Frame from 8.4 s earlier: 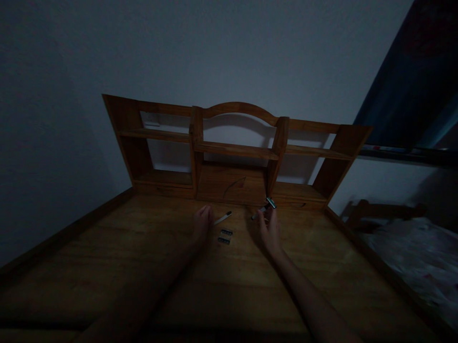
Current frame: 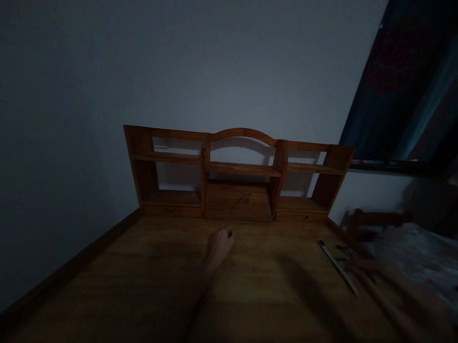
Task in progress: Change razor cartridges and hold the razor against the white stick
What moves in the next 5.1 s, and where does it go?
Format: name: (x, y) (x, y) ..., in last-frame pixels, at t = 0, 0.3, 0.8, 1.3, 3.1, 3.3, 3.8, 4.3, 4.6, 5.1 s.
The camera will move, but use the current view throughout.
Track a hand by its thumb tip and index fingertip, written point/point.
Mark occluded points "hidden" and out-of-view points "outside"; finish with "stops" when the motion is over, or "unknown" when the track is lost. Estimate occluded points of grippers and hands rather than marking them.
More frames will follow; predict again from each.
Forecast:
black and silver razor handle: (360, 266) (360, 266) (360, 266) (360, 266) (324, 257) (280, 251) (259, 230) (258, 233) (262, 238) (262, 241)
white stick with dark bristles: (339, 268) (339, 268) (339, 268) (339, 268) (319, 266) (274, 262) (240, 268) (227, 265) stops
razor cartridge: (343, 248) (343, 248) (343, 248) (343, 248) (319, 251) (276, 244) (254, 225) (252, 229) (255, 232) (257, 237)
left hand: (233, 231)/(232, 237) (231, 230)/(232, 236) (231, 224)/(231, 231) (232, 227)/(231, 234) (230, 227)/(230, 232) (231, 227)/(231, 232) (235, 235)/(236, 230) (235, 241)/(238, 237) stops

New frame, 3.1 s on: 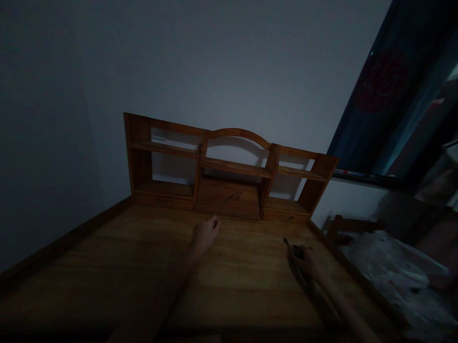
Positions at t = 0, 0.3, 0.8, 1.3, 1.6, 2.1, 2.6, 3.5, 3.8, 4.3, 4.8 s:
black and silver razor handle: (301, 253) (263, 245) (245, 225) (244, 228) (246, 232) (246, 235) (245, 236) (244, 239) (246, 250) (247, 254) (246, 253)
white stick with dark bristles: (296, 261) (256, 255) (224, 258) (212, 256) stops
razor cartridge: (298, 249) (260, 240) (242, 221) (240, 224) (241, 227) (243, 231) (242, 233) stops
left hand: (219, 220)/(218, 225) (219, 221)/(219, 226) (223, 229)/(224, 224) (222, 234)/(226, 231) (222, 235)/(226, 229) (222, 233)/(226, 228) (221, 233)/(225, 229) (223, 232)/(226, 230) (223, 233)/(226, 230) (222, 232)/(226, 229) (222, 228)/(224, 230)
right hand: (292, 253)/(298, 255) (254, 249)/(257, 246) (244, 231)/(240, 229) (245, 237)/(239, 229) (246, 235)/(241, 231) (247, 236)/(246, 235) (246, 235)/(245, 236) stops

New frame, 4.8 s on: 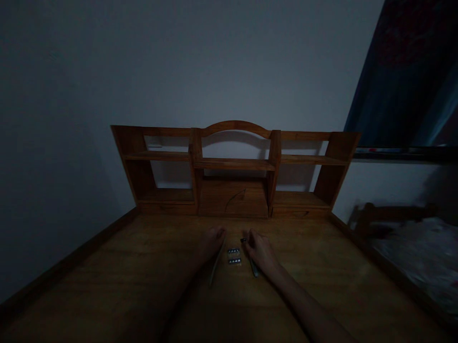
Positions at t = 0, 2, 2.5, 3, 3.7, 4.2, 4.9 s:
black and silver razor handle: (252, 260) (252, 259) (252, 259) (252, 256) (243, 234) stops
razor cartridge: (244, 240) (244, 240) (244, 239) (243, 235) (234, 230) stops
left hand: (225, 232)/(227, 234) (215, 236)/(227, 227) (221, 233)/(226, 227) (226, 229)/(224, 234) (229, 233)/(229, 233) (234, 235)/(234, 222) (232, 236)/(236, 222)
right hand: (248, 241)/(248, 242) (251, 235)/(250, 237) (247, 238)/(249, 242) (246, 241)/(249, 244) (245, 235)/(241, 232) (242, 237)/(241, 238) (243, 237)/(242, 239)

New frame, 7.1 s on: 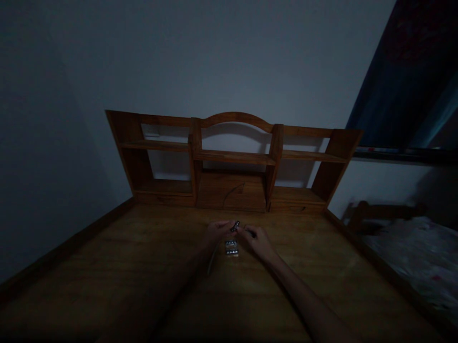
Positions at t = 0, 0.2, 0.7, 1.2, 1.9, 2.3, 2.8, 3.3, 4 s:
black and silver razor handle: (248, 232) (249, 229) (262, 220) (262, 219) (260, 220) (259, 222) (258, 222) (261, 218) (251, 220)
white stick with dark bristles: (213, 255) (213, 255) (213, 255) (213, 255) (213, 255) (213, 255) (215, 249) (217, 243) (213, 200)
razor cartridge: (235, 227) (233, 225) (236, 226) (234, 230) (231, 244) (231, 245) stops
left hand: (234, 223)/(237, 225) (233, 223)/(236, 222) (242, 225)/(244, 225) (238, 229)/(239, 230) (232, 240)/(234, 239) (232, 244)/(233, 237) (228, 238)/(230, 227) (216, 247)/(211, 247) (212, 212)/(214, 219)
right hand: (240, 229)/(242, 239) (243, 226)/(244, 236) (258, 216)/(257, 227) (259, 215)/(257, 226) (256, 217)/(255, 227) (255, 218)/(253, 227) (254, 219)/(253, 227) (260, 219)/(256, 214) (251, 223)/(251, 223)

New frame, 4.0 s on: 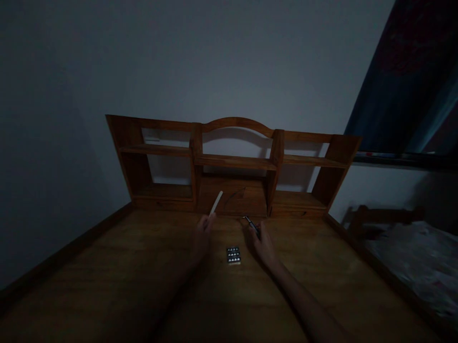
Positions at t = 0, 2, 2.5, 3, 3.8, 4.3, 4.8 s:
white stick with dark bristles: (214, 206) (225, 221) (233, 224) (234, 224) (233, 220) (234, 221) hidden
left hand: (213, 218)/(215, 225) (224, 228)/(223, 235) (228, 230)/(231, 234) stops

